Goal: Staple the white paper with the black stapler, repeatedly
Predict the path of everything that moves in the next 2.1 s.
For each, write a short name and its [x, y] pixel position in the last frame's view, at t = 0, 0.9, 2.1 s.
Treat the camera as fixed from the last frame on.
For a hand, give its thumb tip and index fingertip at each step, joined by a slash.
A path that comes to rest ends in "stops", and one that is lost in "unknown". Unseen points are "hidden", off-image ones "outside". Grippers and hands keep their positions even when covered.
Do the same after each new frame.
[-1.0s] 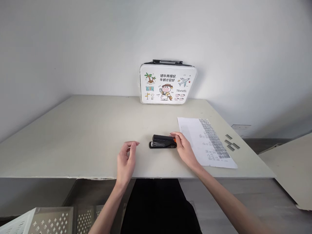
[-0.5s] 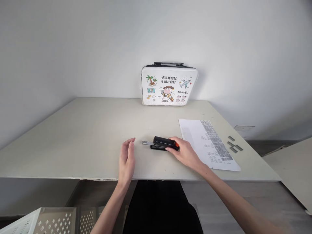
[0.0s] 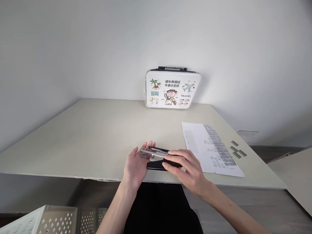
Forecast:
black stapler: [162, 159] [153, 128] [146, 114]
silver staple strip: [144, 155] [134, 156] [171, 146]
left hand: [141, 148]/[147, 142] [139, 147]/[141, 143] [153, 143]/[161, 140]
right hand: [170, 164]/[163, 166] [155, 131]/[157, 127] [175, 148]/[173, 147]

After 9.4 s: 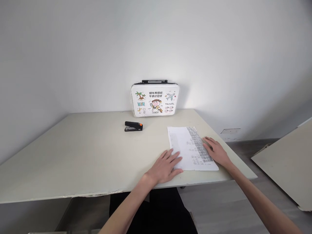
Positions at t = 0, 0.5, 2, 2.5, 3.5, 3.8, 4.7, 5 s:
white printed paper: [191, 148] [145, 163] [134, 170] [134, 165] stops
left hand: [184, 172]/[185, 158] [128, 187]/[132, 170] [119, 172]/[121, 158] [121, 165]/[121, 153] [115, 162]/[116, 153] [114, 162]/[115, 153] [112, 157]/[115, 151] [125, 133]/[128, 129]
right hand: [204, 144]/[202, 139] [192, 141]/[189, 139] [160, 122]/[158, 124] [188, 156]/[184, 155] [189, 159]/[185, 157] stops

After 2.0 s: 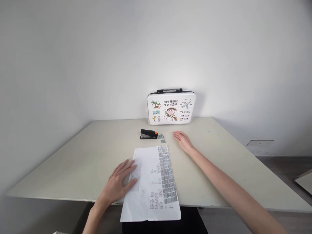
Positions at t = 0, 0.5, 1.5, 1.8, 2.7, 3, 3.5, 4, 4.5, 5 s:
black stapler: [149, 135] [149, 135] [149, 135] [149, 135] [149, 135] [149, 135] [148, 134] [197, 169] [203, 173] [202, 173]
white printed paper: [151, 181] [151, 176] stops
left hand: [135, 179]/[137, 165] [137, 173]/[137, 160] [131, 169]/[133, 159] [131, 169]/[132, 159] [129, 164]/[131, 158] [141, 140]/[144, 136] [147, 134]/[147, 131] [195, 168]/[194, 163] [204, 173]/[203, 169] [188, 184]/[186, 166]
right hand: [176, 130]/[174, 131] [210, 171]/[204, 170] [211, 175]/[206, 171] [211, 175]/[206, 172] [211, 175]/[205, 172] [210, 175]/[205, 173] [211, 174]/[205, 172] [220, 168]/[211, 166] [218, 168]/[211, 166] [217, 169]/[209, 168]

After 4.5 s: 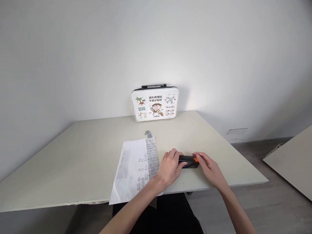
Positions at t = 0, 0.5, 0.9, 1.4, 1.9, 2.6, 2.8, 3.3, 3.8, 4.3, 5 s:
silver staple strip: hidden hidden hidden hidden hidden [152, 133] [159, 141] [165, 158] [176, 173] [175, 174] [169, 162]
left hand: [186, 161]/[185, 158] [172, 174]/[170, 157] [174, 165]/[174, 164] [149, 138]/[150, 137] [149, 134]/[149, 136] [152, 131]/[153, 136] [159, 142]/[160, 146] [165, 160]/[168, 158] [167, 165]/[169, 166] [174, 174]/[175, 174] [169, 161]/[170, 163]
right hand: [197, 156]/[193, 155] [196, 156]/[191, 157] [189, 162]/[188, 157] stops

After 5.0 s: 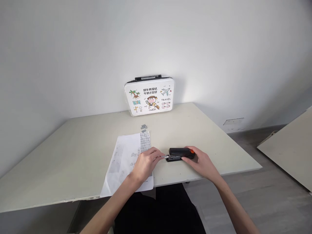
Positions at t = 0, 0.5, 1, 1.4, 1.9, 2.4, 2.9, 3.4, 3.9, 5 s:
white printed paper: [129, 163] [129, 163] [129, 163] [129, 163] [129, 163] [129, 163] [129, 163] [129, 163] [129, 163] [135, 162]
left hand: [164, 156]/[165, 157] [163, 154]/[163, 152] [163, 154]/[165, 152] [164, 157]/[167, 156] [164, 156]/[166, 155] [164, 157]/[166, 155] [162, 156]/[165, 154] [164, 158]/[164, 154] [170, 160]/[168, 157] [145, 188]/[146, 170]

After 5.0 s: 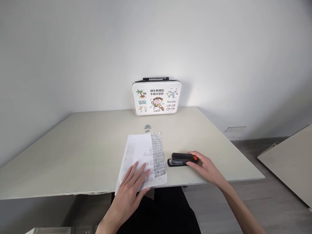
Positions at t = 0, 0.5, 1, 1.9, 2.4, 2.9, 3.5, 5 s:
black stapler: [183, 159] [186, 161] [185, 162] [183, 160] [180, 159] [178, 159] [178, 159] [190, 159]
white printed paper: [143, 160] [150, 159] [153, 161] [158, 175] [160, 177] stops
left hand: [148, 187]/[151, 169] [158, 186]/[162, 169] [150, 170]/[151, 155] [156, 176]/[157, 162] [160, 173]/[161, 157] unknown
right hand: [188, 161]/[186, 157] [189, 163]/[188, 159] [184, 148]/[177, 147] [174, 144]/[171, 150] [171, 143]/[170, 152] [168, 145]/[167, 149] [168, 146]/[168, 151] [189, 147]/[190, 159]

